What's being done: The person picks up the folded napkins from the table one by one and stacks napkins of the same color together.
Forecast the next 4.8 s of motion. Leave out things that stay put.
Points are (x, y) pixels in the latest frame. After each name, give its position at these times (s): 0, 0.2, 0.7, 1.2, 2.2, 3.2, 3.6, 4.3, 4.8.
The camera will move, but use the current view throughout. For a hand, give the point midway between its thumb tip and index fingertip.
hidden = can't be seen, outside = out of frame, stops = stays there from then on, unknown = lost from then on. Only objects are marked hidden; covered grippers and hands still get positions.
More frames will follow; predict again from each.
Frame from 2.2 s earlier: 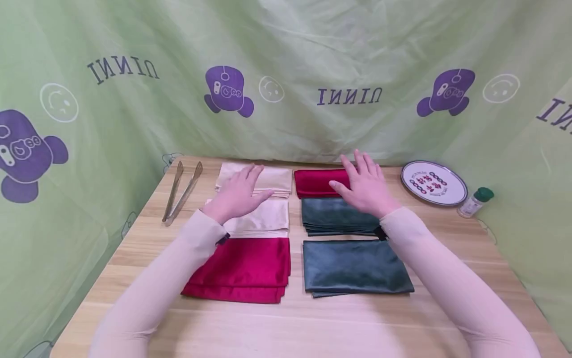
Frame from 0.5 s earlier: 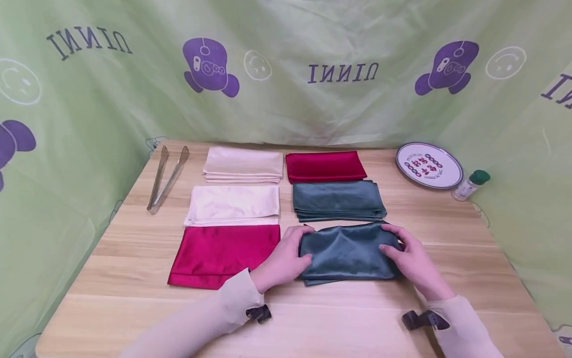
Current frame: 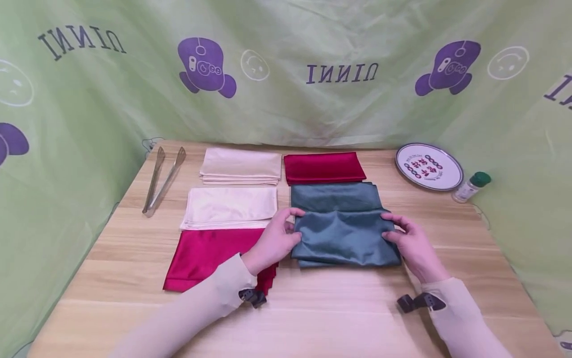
folded dark green satin napkin: (344, 239) (342, 220) (336, 197) stops
folded red satin napkin: (220, 258) (220, 258) (220, 258) (220, 258) (220, 258) (211, 263) (211, 269) (252, 233) (286, 198)
left hand: (304, 226) (301, 208) (299, 188) (300, 198) (197, 234) (176, 244) (170, 249) (205, 222) (243, 189)
right hand: (384, 226) (382, 208) (372, 188) (372, 192) (307, 235) (256, 255) (260, 252) (300, 213) (328, 181)

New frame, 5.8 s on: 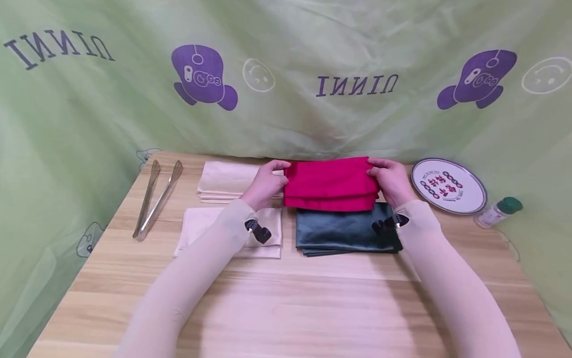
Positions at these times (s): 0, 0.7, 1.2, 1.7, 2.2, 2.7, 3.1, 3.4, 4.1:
folded cream satin napkin: (223, 232) (223, 232) (223, 232) (223, 232) (223, 232) (223, 232) (221, 239) (220, 237) (230, 185)
left hand: (288, 174) (294, 171) (292, 178) (253, 193) (190, 218) (187, 226) (190, 223) (189, 218) (197, 166)
right hand: (368, 164) (370, 163) (374, 171) (346, 176) (278, 222) (267, 231) (265, 226) (270, 221) (279, 176)

